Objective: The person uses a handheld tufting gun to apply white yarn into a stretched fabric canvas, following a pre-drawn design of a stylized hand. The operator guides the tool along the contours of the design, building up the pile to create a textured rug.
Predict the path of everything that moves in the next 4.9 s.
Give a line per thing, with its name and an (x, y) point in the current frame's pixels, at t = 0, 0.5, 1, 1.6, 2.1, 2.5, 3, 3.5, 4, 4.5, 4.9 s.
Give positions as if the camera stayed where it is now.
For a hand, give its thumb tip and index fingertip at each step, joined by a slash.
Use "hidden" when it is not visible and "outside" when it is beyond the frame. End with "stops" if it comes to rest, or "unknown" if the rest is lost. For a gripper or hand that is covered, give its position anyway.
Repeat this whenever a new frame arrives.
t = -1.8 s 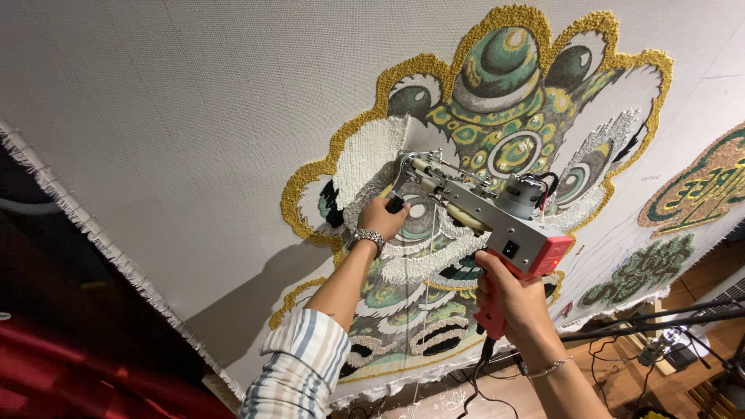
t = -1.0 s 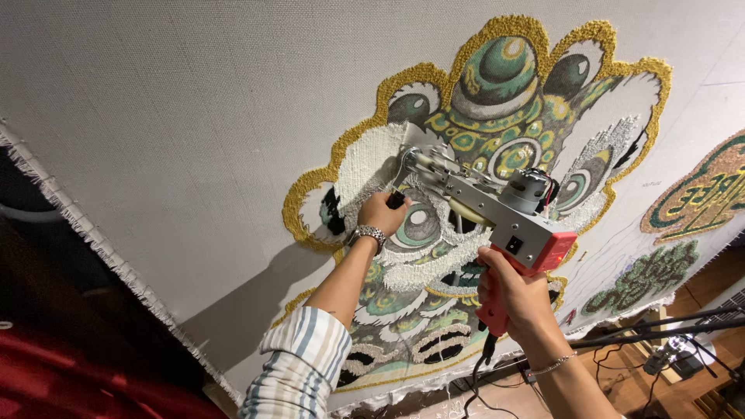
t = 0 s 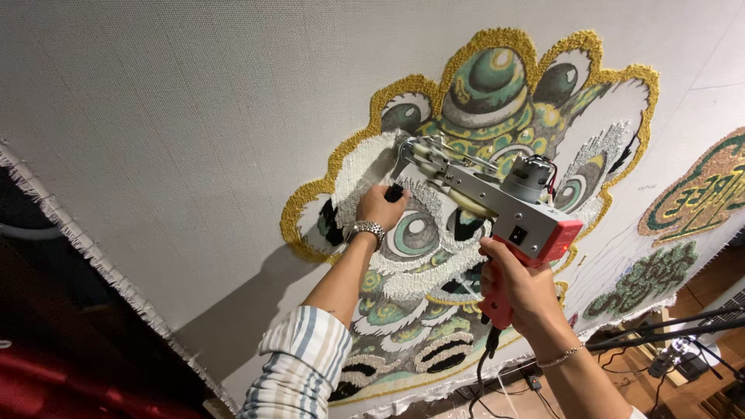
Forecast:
silver and red tufting gun: (498, 204) (494, 210) (494, 206) (500, 200) (503, 197) (551, 211) (589, 244) (546, 251) (533, 240) (518, 232) (504, 229)
left hand: (410, 193)/(399, 205) (410, 193)/(400, 206) (409, 188)/(400, 205) (411, 180)/(401, 198) (415, 178)/(405, 193) (465, 202)/(466, 201) (484, 234)/(482, 231) (457, 251)/(457, 256) (448, 242)/(448, 243) (442, 232)/(439, 234) (437, 231)/(428, 237)
right hand: (487, 243)/(491, 247) (481, 252)/(478, 252) (482, 247)/(478, 248) (483, 239)/(483, 245) (488, 241)/(489, 250) (550, 262)/(532, 251) (599, 296)/(597, 292) (552, 295)/(532, 291) (536, 280)/(519, 279) (511, 268)/(501, 268) (495, 262)/(491, 266)

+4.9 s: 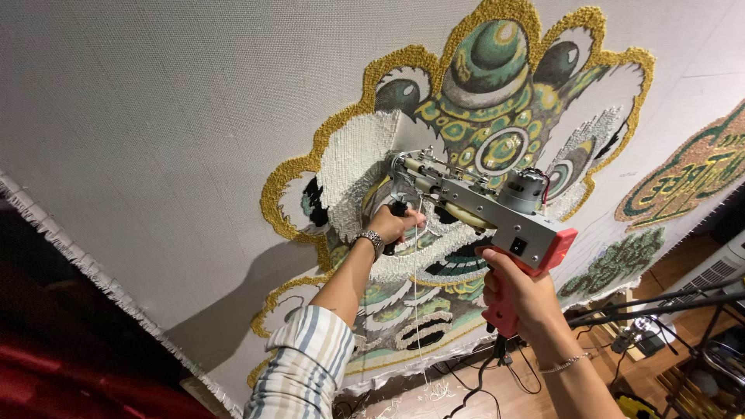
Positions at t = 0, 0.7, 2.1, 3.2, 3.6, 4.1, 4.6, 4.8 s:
silver and red tufting gun: (496, 216) (487, 215) (497, 206) (500, 194) (500, 189) (503, 187) (503, 187) (512, 189)
left hand: (424, 217)/(414, 223) (408, 199)/(406, 215) (409, 185)/(407, 204) (411, 170)/(406, 190) (409, 165)/(403, 186) (411, 167)/(403, 186) (411, 166)/(405, 182) (429, 176)/(420, 171)
right hand: (487, 254)/(483, 257) (475, 252)/(479, 261) (486, 243)/(488, 250) (488, 233)/(486, 240) (488, 232)/(490, 236) (489, 229)/(488, 236) (491, 229)/(489, 234) (500, 235)/(499, 238)

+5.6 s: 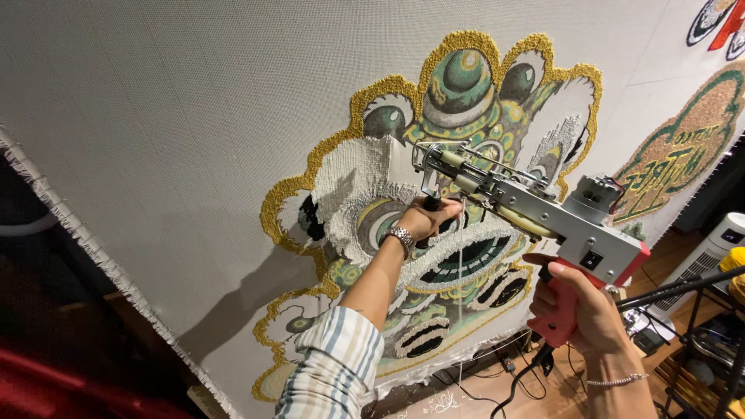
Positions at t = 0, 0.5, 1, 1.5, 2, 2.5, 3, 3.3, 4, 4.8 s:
silver and red tufting gun: (553, 222) (541, 241) (524, 238) (514, 229) (495, 215) (464, 211) stops
left hand: (460, 207)/(461, 209) (459, 236)/(456, 241) (443, 247)/(440, 254) (439, 236)/(437, 239) (426, 224)/(423, 227) (404, 204)/(399, 215) (402, 200)/(396, 217) (402, 197)/(396, 214) (405, 191)/(401, 206) (407, 185)/(406, 197)
right hand: (555, 265)/(542, 268) (547, 281)/(527, 281) (528, 275)/(507, 276) (515, 262)/(501, 268) (490, 245)/(478, 252) (453, 239)/(459, 247) (453, 237)/(458, 246) (454, 237)/(459, 246) (459, 231)/(465, 242) (453, 235)/(459, 251)

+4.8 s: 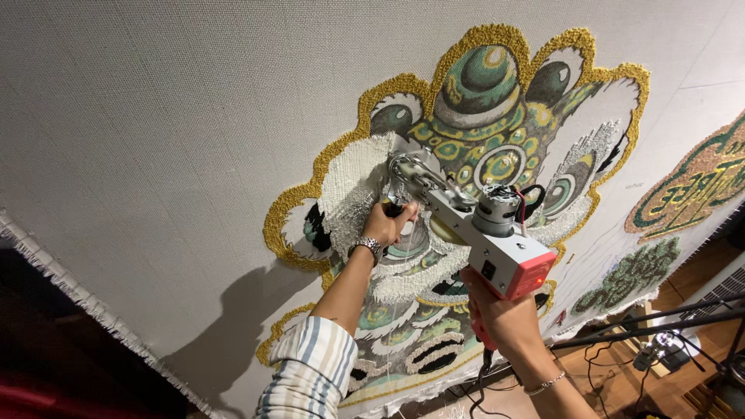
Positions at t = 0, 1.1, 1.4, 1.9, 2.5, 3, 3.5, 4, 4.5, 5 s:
silver and red tufting gun: (480, 234) (482, 223) (485, 219) (488, 215) (509, 214) (584, 227) (561, 267) (537, 261) (517, 250) (483, 244)
left hand: (416, 204)/(416, 216) (416, 193)/(420, 199) (417, 189)/(415, 194) (419, 183)/(422, 191) (430, 193)/(430, 182) (473, 213)/(477, 216) (462, 251)/(466, 253) (445, 254)/(446, 260) (435, 241)/(432, 246) (420, 234)/(418, 239)
right hand: (465, 272)/(471, 291) (469, 265)/(474, 283) (471, 263)/(477, 279) (473, 257)/(478, 276) (495, 262)/(491, 257) (592, 285)/(577, 272) (568, 318)/(545, 306) (539, 303)/(518, 300) (514, 290)/(507, 292) (471, 279)/(467, 282)

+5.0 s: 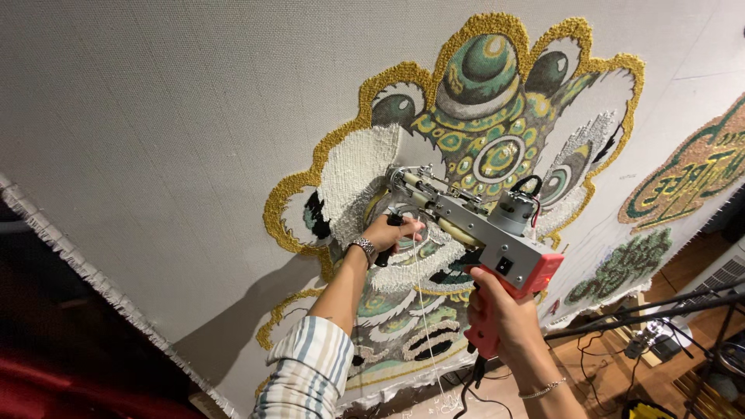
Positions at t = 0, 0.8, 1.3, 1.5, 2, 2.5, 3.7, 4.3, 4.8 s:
silver and red tufting gun: (487, 235) (494, 238) (484, 238) (485, 232) (488, 227) (488, 224) (492, 214) (498, 209) (500, 208)
left hand: (420, 225)/(419, 230) (420, 231)/(415, 235) (410, 214)/(400, 230) (411, 208)/(401, 227) (413, 202)/(402, 219) (413, 198)/(402, 214) (419, 184)/(407, 207) (420, 180)/(411, 204) (420, 177)/(410, 202)
right hand: (475, 271)/(471, 275) (481, 276)/(474, 279) (470, 276)/(470, 284) (473, 268)/(475, 276) (475, 264)/(476, 275) (476, 262)/(479, 269) (478, 257)/(480, 261) stops

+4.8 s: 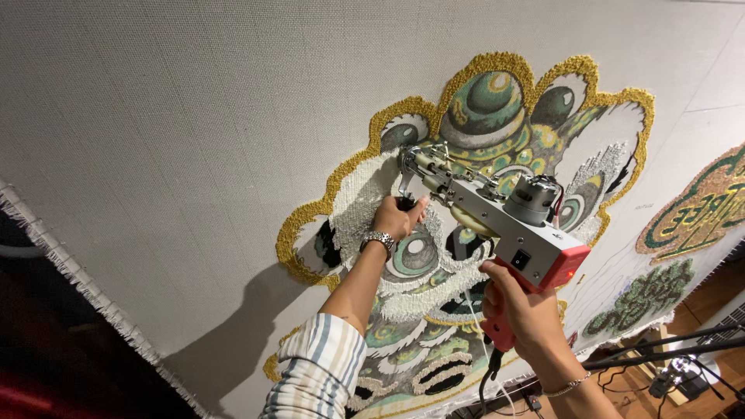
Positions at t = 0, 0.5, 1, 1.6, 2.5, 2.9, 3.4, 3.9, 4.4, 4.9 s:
silver and red tufting gun: (504, 226) (504, 226) (569, 243) (579, 283) (530, 269) (507, 261) (492, 256) (498, 256) (489, 253) (490, 250)
left hand: (429, 198)/(420, 221) (429, 199)/(422, 218) (477, 227)/(475, 230) (483, 263)/(481, 266) (452, 262)/(451, 266) (439, 248)/(436, 255) (428, 243)/(426, 248) (428, 250)/(416, 256) (420, 233)/(412, 252) (422, 229)/(413, 249)
right hand: (487, 267)/(489, 270) (490, 268)/(490, 270) (572, 293)/(548, 282) (583, 333)/(556, 325) (528, 305)/(511, 304) (497, 294)/(487, 294) (479, 287)/(474, 292) (486, 285)/(480, 290) (476, 284)/(473, 293) (477, 279)/(477, 288)

